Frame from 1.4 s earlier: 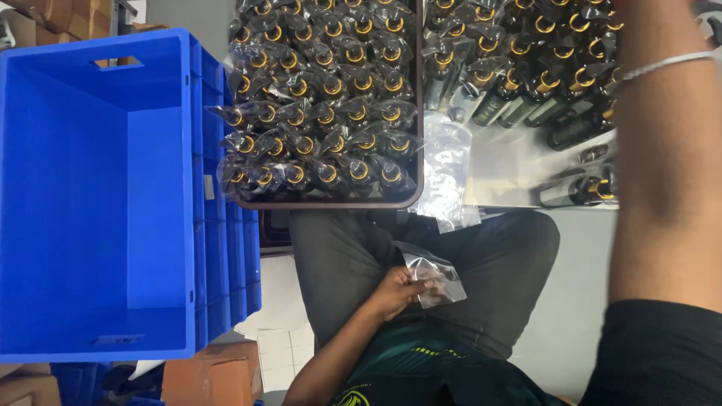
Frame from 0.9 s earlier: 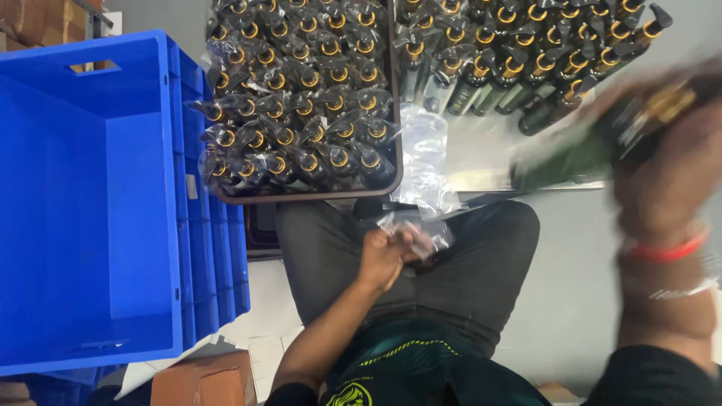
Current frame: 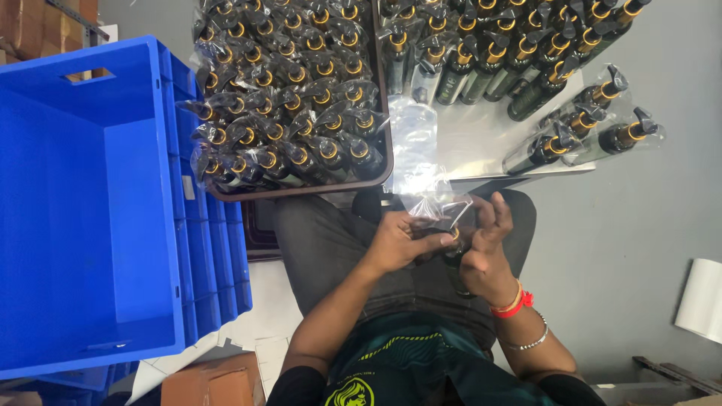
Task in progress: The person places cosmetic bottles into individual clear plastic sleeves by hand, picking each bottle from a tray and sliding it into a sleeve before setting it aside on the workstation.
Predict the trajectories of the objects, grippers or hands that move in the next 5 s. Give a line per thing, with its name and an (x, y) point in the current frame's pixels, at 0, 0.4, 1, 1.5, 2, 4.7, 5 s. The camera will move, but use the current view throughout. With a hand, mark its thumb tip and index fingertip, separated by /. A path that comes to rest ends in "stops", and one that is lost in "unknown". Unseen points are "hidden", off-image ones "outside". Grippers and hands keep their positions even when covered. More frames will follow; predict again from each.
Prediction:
dark green pump bottle with gold collar: (455, 248) (447, 241) (450, 231) (438, 235) (444, 236) hidden hidden
left hand: (445, 241)/(450, 222) (426, 215)/(429, 205) (447, 256)/(448, 218) (442, 257)/(451, 223) (442, 275)/(445, 249) (407, 235)/(397, 219) (409, 237)/(405, 226)
right hand: (464, 243)/(452, 226) (461, 267)/(476, 212) (455, 292)/(480, 242) (457, 269)/(478, 249) (494, 258)/(491, 218) unknown

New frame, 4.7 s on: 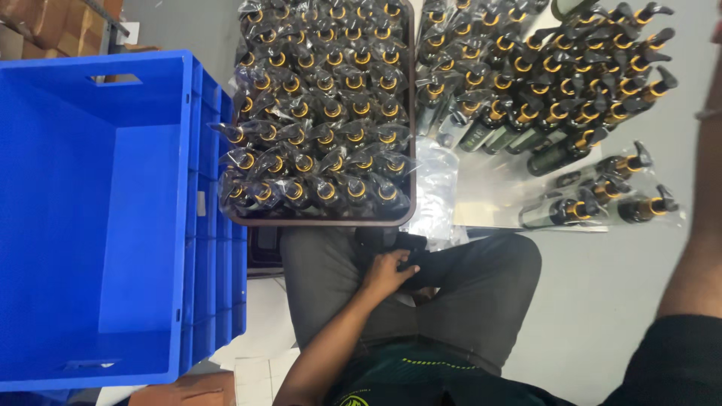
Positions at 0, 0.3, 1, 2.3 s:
dark green pump bottle with gold collar: hidden (612, 70) (435, 276) (431, 270)
left hand: (418, 269)/(408, 251) (422, 273)/(417, 260) (441, 264)/(442, 253) (397, 243)/(439, 249)

